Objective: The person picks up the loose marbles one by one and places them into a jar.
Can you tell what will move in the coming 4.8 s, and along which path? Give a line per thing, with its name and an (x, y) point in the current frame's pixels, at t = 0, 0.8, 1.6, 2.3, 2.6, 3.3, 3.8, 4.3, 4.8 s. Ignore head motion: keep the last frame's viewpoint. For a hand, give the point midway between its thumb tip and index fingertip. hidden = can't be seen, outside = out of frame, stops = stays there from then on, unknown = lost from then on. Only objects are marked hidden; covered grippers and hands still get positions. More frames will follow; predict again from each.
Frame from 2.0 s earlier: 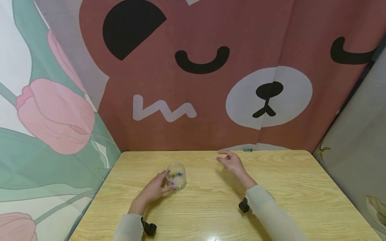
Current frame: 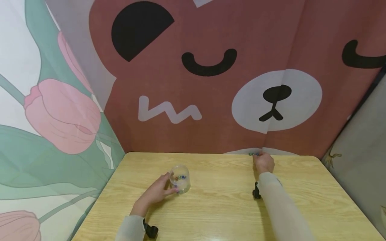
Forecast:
blue glass marble: (257, 155) (257, 154) (260, 155) (263, 157) (260, 158) (251, 165) (245, 167) (236, 170) (224, 174)
right hand: (259, 155) (260, 155) (260, 157) (265, 156) (262, 159) (253, 165) (246, 168) (237, 171) (226, 176)

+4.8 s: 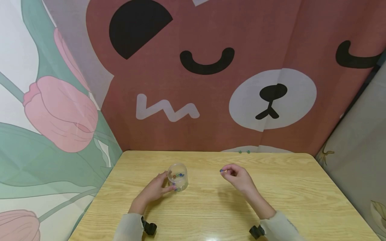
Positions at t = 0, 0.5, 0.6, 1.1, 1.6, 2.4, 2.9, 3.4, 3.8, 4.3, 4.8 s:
blue glass marble: (221, 171) (210, 171) (207, 170) (197, 171) (187, 172) (179, 173) (179, 173) hidden hidden hidden hidden
right hand: (223, 173) (211, 173) (209, 173) (198, 173) (188, 173) (181, 174) (180, 173) (181, 172) (183, 170) (192, 163) (210, 158)

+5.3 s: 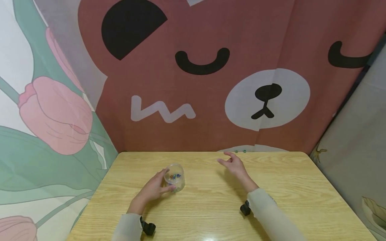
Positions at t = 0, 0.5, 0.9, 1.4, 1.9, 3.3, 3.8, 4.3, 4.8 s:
right hand: (223, 155) (240, 154) (246, 153) (247, 153) (247, 153) (247, 153) (248, 153) (244, 152) (243, 152)

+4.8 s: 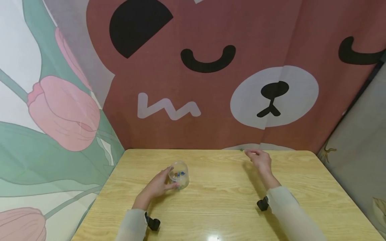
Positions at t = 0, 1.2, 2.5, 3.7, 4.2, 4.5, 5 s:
green glass marble: (245, 152) (221, 165) (194, 166) (181, 168) (181, 169) hidden hidden
right hand: (248, 150) (223, 165) (196, 167) (182, 169) stops

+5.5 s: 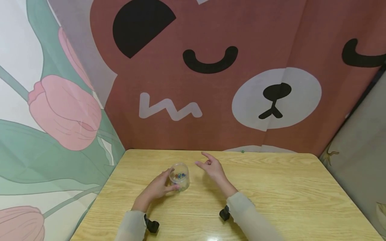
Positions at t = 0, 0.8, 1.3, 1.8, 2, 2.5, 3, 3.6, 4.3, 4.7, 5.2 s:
green glass marble: (242, 151) (242, 151) (242, 151) (242, 151) (242, 151) (242, 151) hidden hidden (238, 148) (233, 148) (229, 151)
right hand: (200, 157) (230, 153) (242, 153) (244, 152) (244, 152) (243, 153) (243, 155) (246, 155) (242, 149) (237, 148) (232, 151)

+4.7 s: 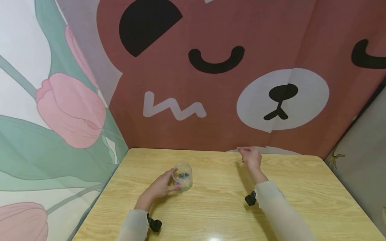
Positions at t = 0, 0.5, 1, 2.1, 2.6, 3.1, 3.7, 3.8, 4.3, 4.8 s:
green glass marble: (238, 149) (233, 153) (228, 155) (209, 162) (198, 164) (193, 166) (188, 169) (187, 170) hidden hidden
right hand: (241, 148) (236, 152) (230, 155) (210, 162) (199, 164) (194, 166) (189, 169) (188, 170) (184, 171) (184, 172)

